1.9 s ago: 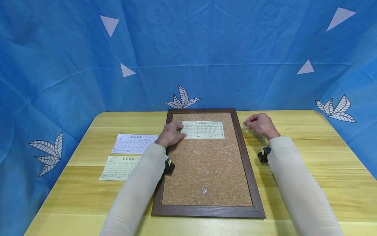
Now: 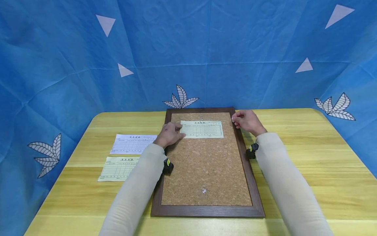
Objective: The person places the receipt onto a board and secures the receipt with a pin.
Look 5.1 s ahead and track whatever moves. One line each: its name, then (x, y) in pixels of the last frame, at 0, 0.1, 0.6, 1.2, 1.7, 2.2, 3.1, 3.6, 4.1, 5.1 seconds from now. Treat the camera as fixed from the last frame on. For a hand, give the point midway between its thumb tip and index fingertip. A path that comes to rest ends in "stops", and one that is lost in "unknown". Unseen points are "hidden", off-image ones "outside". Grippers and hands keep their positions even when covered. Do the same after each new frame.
silver thumbtack: (233, 119) (233, 119) (228, 117) (224, 117) (219, 116) (215, 116) (209, 116) (207, 117) (204, 117) (202, 119)
right hand: (233, 118) (233, 118) (229, 117) (225, 117) (220, 117) (216, 116) (210, 115) (208, 116) (205, 116) (203, 117)

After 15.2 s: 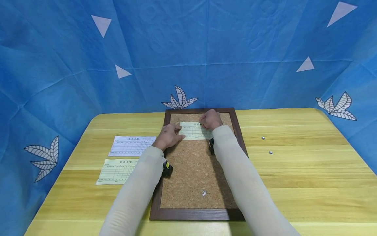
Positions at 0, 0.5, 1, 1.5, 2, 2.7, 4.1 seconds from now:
left hand: (185, 131) (185, 131) (184, 130) (183, 130) (179, 129) (178, 132) (160, 140)
right hand: (201, 122) (204, 121) (212, 123) (216, 123) (222, 124) (226, 130) (237, 145)

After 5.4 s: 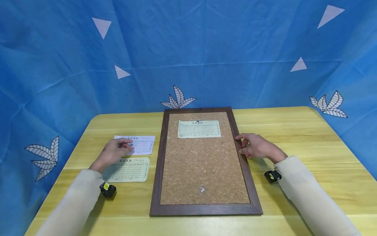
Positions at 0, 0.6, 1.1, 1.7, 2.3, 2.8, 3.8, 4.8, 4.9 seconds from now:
left hand: (136, 145) (127, 147) (120, 147) (117, 148) (118, 149) (119, 146) (119, 142) (114, 140) (114, 140)

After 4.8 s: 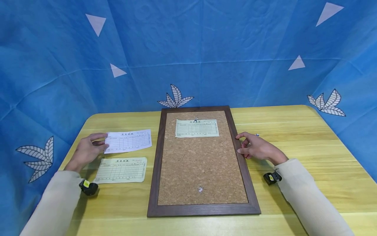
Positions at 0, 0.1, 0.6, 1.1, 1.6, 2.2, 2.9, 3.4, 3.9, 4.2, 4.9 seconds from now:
white paper receipt: (128, 141) (128, 141) (128, 140) (129, 140) (131, 139) (134, 139) (137, 139) (138, 139) (139, 138) (140, 138) (143, 139)
left hand: (110, 140) (110, 140) (109, 139) (110, 138) (111, 136) (115, 136) (117, 136) (118, 136) (119, 136) (120, 136) (123, 135)
right hand: (237, 144) (237, 144) (236, 144) (236, 144) (236, 144) (237, 144) (232, 140) (225, 138) (216, 138) (212, 138) (206, 137)

